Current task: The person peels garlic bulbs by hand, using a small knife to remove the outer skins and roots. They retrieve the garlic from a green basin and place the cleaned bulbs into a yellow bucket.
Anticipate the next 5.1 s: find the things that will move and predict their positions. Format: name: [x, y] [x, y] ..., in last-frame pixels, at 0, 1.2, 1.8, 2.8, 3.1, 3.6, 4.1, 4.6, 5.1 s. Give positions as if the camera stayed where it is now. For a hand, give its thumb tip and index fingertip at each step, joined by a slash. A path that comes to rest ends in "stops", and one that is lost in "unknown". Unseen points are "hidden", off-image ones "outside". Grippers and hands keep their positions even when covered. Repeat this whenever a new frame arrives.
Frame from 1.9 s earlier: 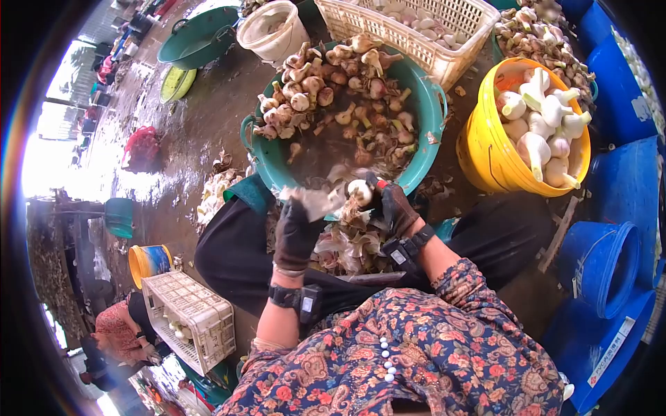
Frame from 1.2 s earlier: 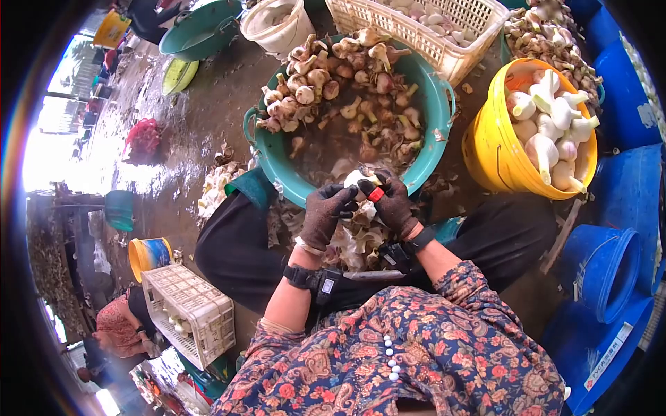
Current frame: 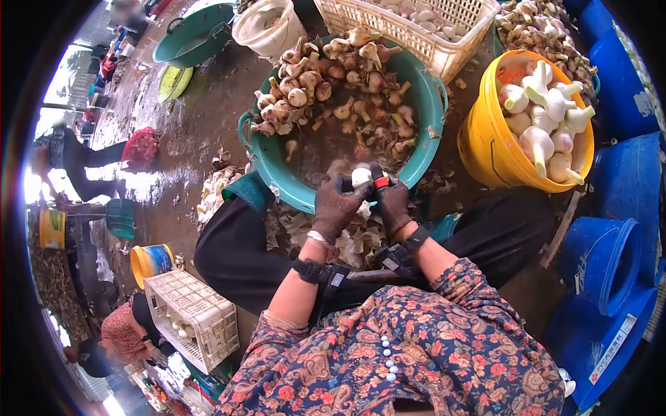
small red-handled knife: [381, 181] [365, 195] [366, 200] [390, 173] [391, 164] [397, 162] [397, 178] [385, 189] [387, 186]
white garlic bulb: [361, 178] [342, 197] [349, 206] [368, 182] [368, 177] hidden hidden hidden hidden
pinkish garlic bulb: hidden hidden hidden hidden hidden [370, 158] [362, 180] [363, 192] [355, 196]
left hand: [366, 186]/[354, 180] [334, 193]/[352, 186] [346, 194]/[345, 188] [331, 251]/[329, 242] [346, 160]/[333, 158] [377, 171]/[375, 152] [371, 206]/[366, 175] [376, 209]/[362, 181] [359, 213]/[358, 190]
right hand: [375, 166]/[368, 179] [356, 187]/[357, 192] [350, 197]/[348, 192] [378, 166]/[364, 174] [382, 159]/[368, 157] [392, 158]/[398, 165] [382, 169]/[381, 188] [375, 176]/[366, 186] [376, 177]/[362, 187]

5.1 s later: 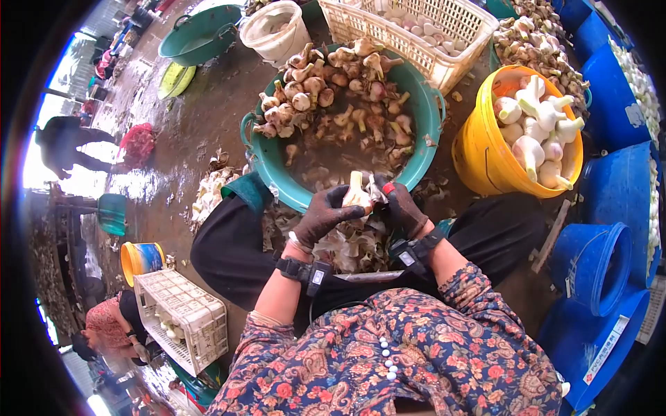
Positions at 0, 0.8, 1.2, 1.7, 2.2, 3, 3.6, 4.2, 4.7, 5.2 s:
small red-handled knife: [387, 188] [384, 197] [367, 210] [398, 176] [397, 178] [382, 187] [375, 198] [373, 205] [369, 206] [389, 177]
pinkish garlic bulb: [357, 197] [360, 198] [353, 197] [377, 186] [377, 186] [373, 185] [366, 194] [358, 206] [363, 216] hidden
left hand: [361, 212]/[360, 191] [346, 207]/[351, 201] [338, 193]/[344, 196] [353, 250]/[350, 244] [355, 220]/[339, 191] [370, 194]/[361, 196] [364, 204]/[358, 205] [338, 205]/[331, 209] [311, 166]/[294, 160] [322, 171]/[326, 160]
right hand: [377, 179]/[363, 189] [368, 193]/[356, 187] [354, 209]/[348, 192] [392, 167]/[387, 175] [392, 175]/[383, 170] [379, 179]/[385, 180] [369, 191]/[377, 183] [361, 199]/[368, 196] [363, 201]/[376, 203] [375, 164]/[380, 163]

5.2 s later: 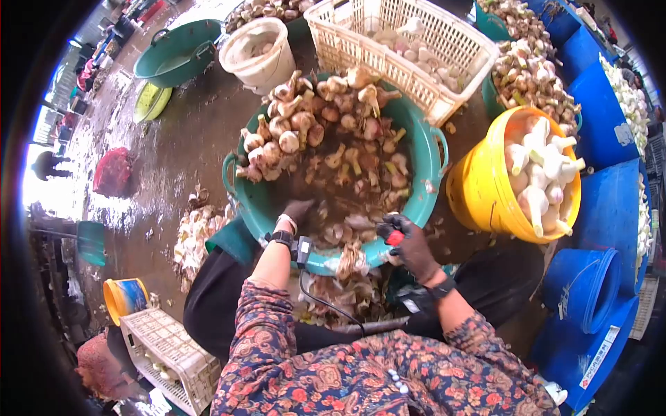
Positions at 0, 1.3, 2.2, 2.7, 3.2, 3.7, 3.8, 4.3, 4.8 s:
small red-handled knife: [394, 237] [391, 263] [397, 238] [444, 220] [397, 245] [395, 247] [400, 245] [378, 250] [378, 275]
small white garlic bulb: hidden [364, 259] [380, 247] hidden hidden hidden hidden hidden hidden
large green-stemmed garlic bulb: hidden hidden hidden [398, 199] [390, 252] [386, 261] [387, 260] [375, 259] [374, 265]
left hand: [312, 214]/[315, 201] [351, 258]/[354, 250] [348, 269]/[334, 262] [402, 213]/[394, 194] [390, 264]/[382, 233] [382, 273]/[375, 249] [370, 266]/[371, 251] [367, 259]/[361, 248] [347, 254]/[343, 241]
right hand: [381, 226]/[383, 220] [376, 263]/[363, 250] [390, 234]/[376, 237] [445, 204]/[428, 215] [390, 238]/[394, 245] [381, 248]/[385, 250] [390, 234]/[374, 243] [369, 250]/[374, 238] [373, 266]/[365, 246]

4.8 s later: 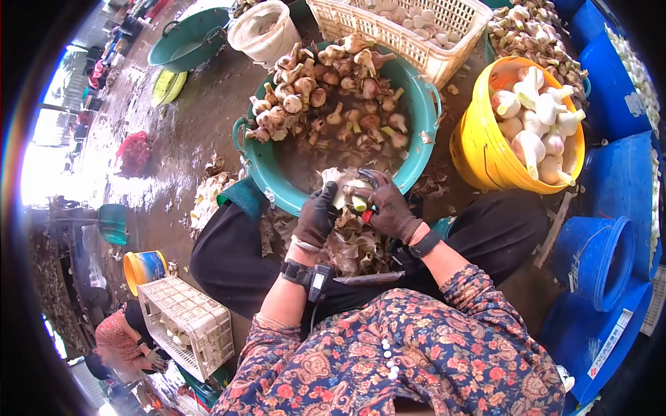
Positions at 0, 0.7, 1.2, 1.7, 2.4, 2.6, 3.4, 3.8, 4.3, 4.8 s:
small red-handled knife: [367, 214] [383, 188] [382, 191] [382, 193] hidden hidden [390, 178] [399, 174] [386, 183] [386, 182]
large green-stemmed garlic bulb: [354, 193] [360, 190] [364, 203] [363, 200] [457, 133] [572, 155] stops
left hand: [339, 194]/[337, 184] [373, 207]/[351, 172] [347, 194]/[368, 190] [355, 196]/[356, 188] [346, 208]/[334, 202] [366, 159]/[353, 143] [387, 192]/[382, 167] [365, 189]/[366, 172] [362, 189]/[359, 180] [361, 186]/[357, 175]
right hand: [363, 206]/[353, 184] [372, 180]/[375, 188] [372, 185]/[373, 189] [369, 187]/[361, 178] [479, 139]/[447, 131] [476, 137]/[439, 132] [385, 167]/[387, 173] [387, 166]/[381, 179] [375, 169]/[359, 178] [375, 171]/[357, 180]

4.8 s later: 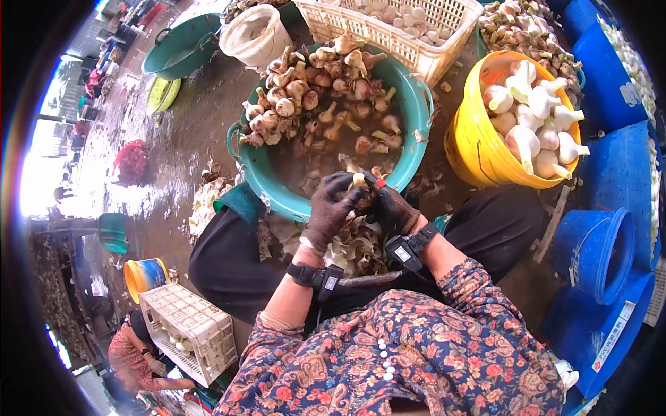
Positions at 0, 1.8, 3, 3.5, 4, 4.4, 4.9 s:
small red-handled knife: [379, 183] [366, 205] [377, 189] [371, 195] [380, 182] [373, 196] [380, 181]
brownish garlic bulb: [360, 187] [269, 114] hidden hidden hidden hidden hidden
long-stemmed garlic bulb: hidden hidden [355, 183] [350, 194] [353, 192] [352, 201] [354, 193]
left hand: [354, 187]/[349, 176] [275, 127]/[278, 113] [364, 196]/[353, 178] [361, 204]/[354, 192] [355, 200]/[340, 176] [335, 190]/[341, 189] [318, 195]/[328, 193]
right hand: [367, 172]/[349, 182] [362, 199]/[368, 203] [370, 179]/[373, 188] [364, 187]/[368, 196] [371, 173]/[354, 189] [357, 187]/[347, 190] [361, 184]/[360, 180]

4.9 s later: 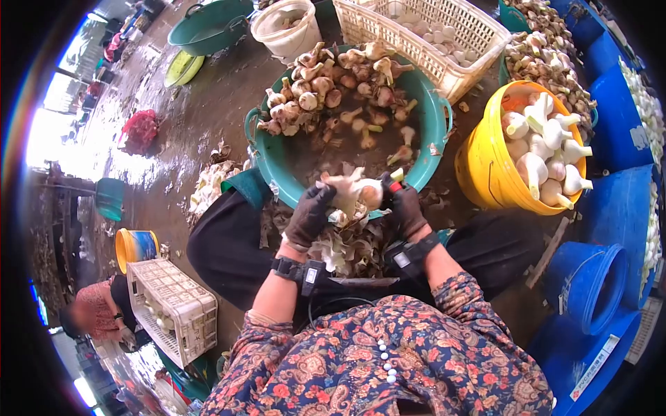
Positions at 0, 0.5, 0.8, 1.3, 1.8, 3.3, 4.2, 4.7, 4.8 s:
small red-handled knife: [394, 186] [412, 180] [424, 173] [434, 166] [396, 183] [374, 211] [408, 185] [402, 186] [413, 179]
long-stemmed garlic bulb: [368, 193] [394, 188] [398, 179] [524, 150] stops
white garlic bulb: hidden hidden hidden hidden [379, 178] [371, 196] [388, 191] [383, 189] [393, 181]
left hand: [333, 190]/[343, 189] [322, 246]/[320, 238] [348, 201]/[337, 192] [388, 148]/[381, 145] [380, 195]/[380, 170] [360, 190]/[363, 190] [330, 199]/[335, 196] [379, 197]/[377, 189] [359, 199]/[356, 201]
right hand: [376, 186]/[375, 182] [403, 181]/[392, 175] [422, 164]/[410, 162] [433, 150]/[414, 161] [390, 172]/[394, 179] [362, 204]/[361, 192] [391, 183]/[382, 185] [395, 182]/[380, 184] [402, 176]/[387, 177]

